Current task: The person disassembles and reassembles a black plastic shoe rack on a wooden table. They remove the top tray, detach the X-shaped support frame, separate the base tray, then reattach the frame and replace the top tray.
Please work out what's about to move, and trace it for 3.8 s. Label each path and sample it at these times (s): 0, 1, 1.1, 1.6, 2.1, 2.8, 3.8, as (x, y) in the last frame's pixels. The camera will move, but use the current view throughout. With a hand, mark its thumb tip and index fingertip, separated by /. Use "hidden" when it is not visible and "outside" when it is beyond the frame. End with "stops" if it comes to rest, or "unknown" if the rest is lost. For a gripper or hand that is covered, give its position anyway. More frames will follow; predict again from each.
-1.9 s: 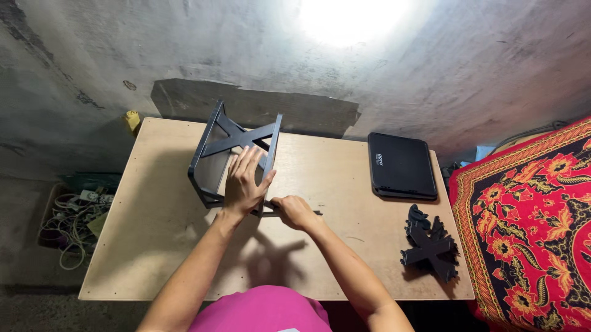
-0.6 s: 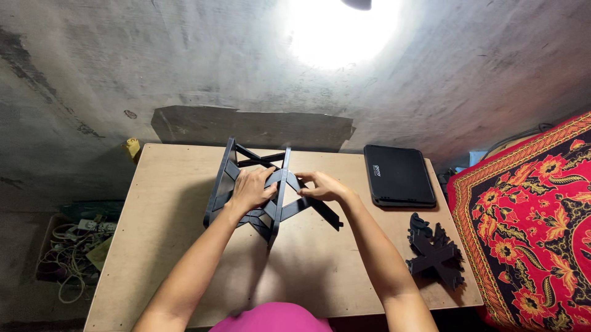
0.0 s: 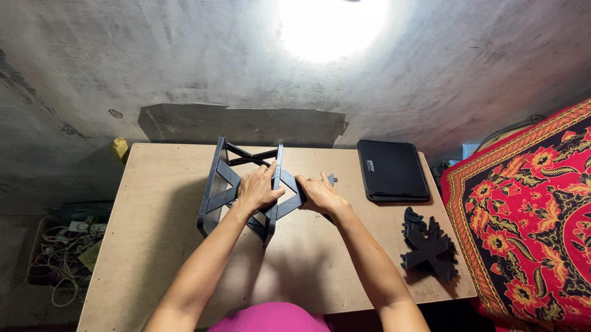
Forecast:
left hand: (282, 190)/(274, 160) (284, 189)/(276, 160) (284, 189)/(277, 160) (284, 190)/(279, 161) (285, 225)/(272, 175) (276, 225)/(276, 174) (275, 227)/(276, 175)
right hand: (301, 206)/(297, 180) (303, 210)/(303, 187) (307, 208)/(306, 189) (303, 212)/(299, 182) (302, 210)/(301, 174) (307, 209)/(302, 177) (304, 212)/(303, 180)

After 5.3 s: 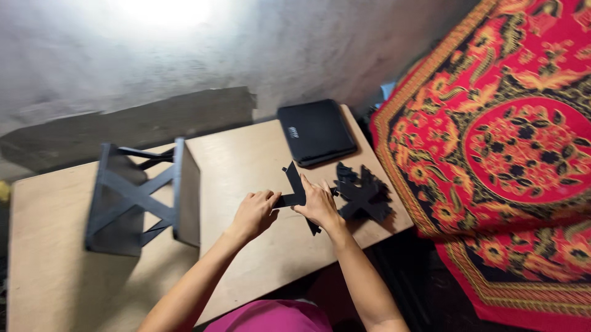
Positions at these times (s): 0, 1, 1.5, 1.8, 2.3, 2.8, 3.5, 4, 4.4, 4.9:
black plastic shoe rack frame: (143, 198) (143, 198) (152, 201) (148, 196) (153, 189) (154, 188) (162, 190) (160, 191) (158, 189) (150, 189)
black X-shaped support brace: (303, 198) (363, 209) stops
left hand: (277, 213)/(280, 192) (297, 188)/(288, 170) (178, 188)/(169, 164) (172, 188)/(170, 170) (178, 172)/(166, 156) (179, 175)/(170, 158) (180, 178)/(171, 161) (181, 177)/(171, 161) (181, 177)/(170, 160) (171, 180)/(164, 159)
right hand: (294, 208)/(304, 173) (315, 189)/(316, 169) (215, 190)/(213, 168) (187, 187)/(187, 169) (203, 194)/(195, 171) (208, 197)/(198, 180) (192, 167)/(187, 148) (191, 165)/(184, 148) (190, 164)/(183, 147) (192, 183)/(200, 156)

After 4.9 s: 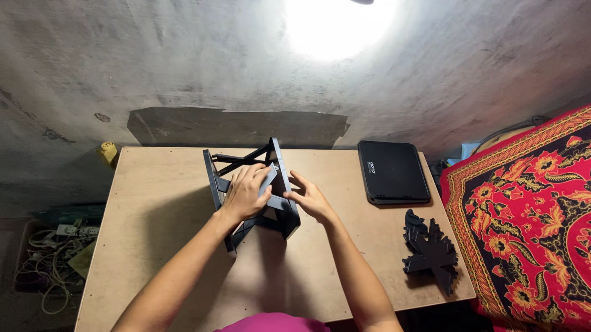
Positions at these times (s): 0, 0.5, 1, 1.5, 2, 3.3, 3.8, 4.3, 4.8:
black plastic shoe rack frame: (251, 194) (255, 194) (250, 200) (247, 196) (252, 196) (272, 194) (268, 194) (273, 194) (279, 191)
left hand: (272, 190)/(269, 168) (277, 202)/(285, 195) (263, 202)/(271, 196) (269, 216)/(273, 187) (230, 176)/(190, 163) (253, 220)/(233, 203) (276, 194)/(280, 156) (271, 186)/(287, 158) (274, 189)/(283, 157)
right hand: (284, 196)/(291, 170) (298, 212)/(291, 192) (301, 206)/(297, 192) (285, 218)/(289, 184) (265, 155)/(270, 159) (297, 221)/(306, 207) (296, 201)/(310, 174) (306, 205)/(310, 174) (305, 187)/(317, 164)

